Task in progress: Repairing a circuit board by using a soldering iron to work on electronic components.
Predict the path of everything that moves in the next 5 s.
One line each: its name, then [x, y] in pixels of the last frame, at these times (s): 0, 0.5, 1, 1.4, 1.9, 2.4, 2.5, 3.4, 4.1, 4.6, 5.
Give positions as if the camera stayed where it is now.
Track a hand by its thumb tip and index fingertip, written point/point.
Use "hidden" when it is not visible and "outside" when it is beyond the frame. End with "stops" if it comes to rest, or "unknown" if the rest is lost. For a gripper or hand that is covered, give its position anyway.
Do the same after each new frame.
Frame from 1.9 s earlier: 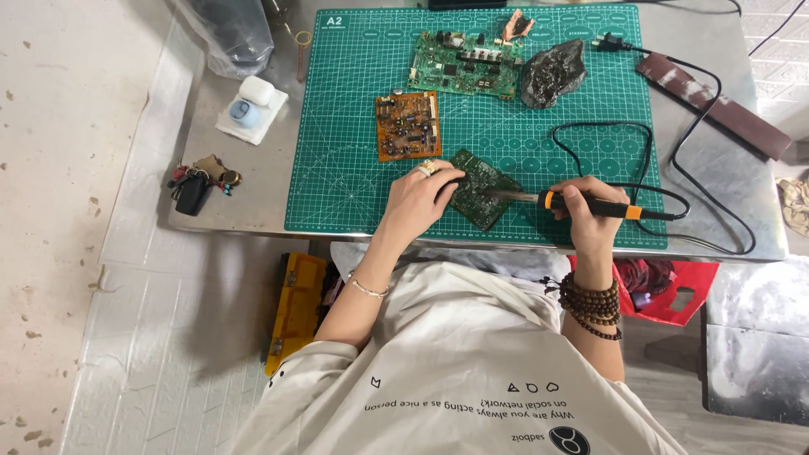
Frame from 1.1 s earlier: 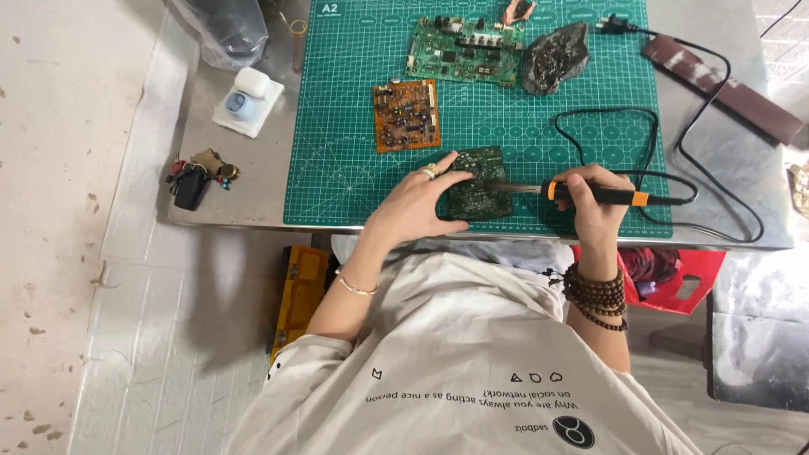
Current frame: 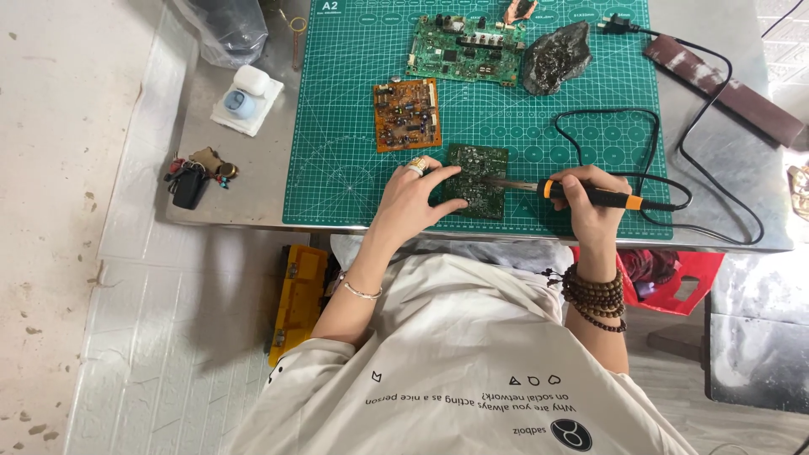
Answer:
black and orange soldering iron: [566, 192] [566, 189] [566, 186] [569, 180] [570, 177] [571, 178] [570, 176] [572, 181] [556, 202] [549, 207] [546, 205]
left hand: [464, 203]/[459, 172] [458, 188]/[456, 169] [467, 204]/[462, 167] [447, 179]/[457, 164] stops
right hand: [566, 175]/[554, 179] [563, 173]/[551, 176] [564, 171]/[552, 174] [566, 166]/[554, 169] [569, 161]/[556, 167] [569, 161]/[555, 167] [569, 162]/[555, 167] [571, 166]/[558, 172] [557, 184]/[544, 186] [548, 195]/[538, 192] [545, 192]/[534, 190]

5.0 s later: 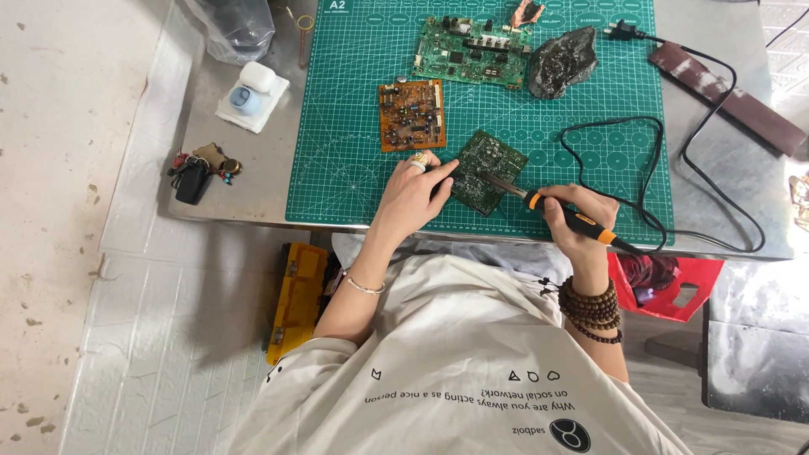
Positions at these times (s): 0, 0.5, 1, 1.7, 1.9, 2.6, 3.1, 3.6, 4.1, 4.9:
black and orange soldering iron: [551, 209] [556, 208] [555, 204] [567, 202] stops
right hand: [551, 196]/[539, 193] [556, 196]/[545, 191] [555, 191]/[545, 190] [570, 187]/[556, 187] stops

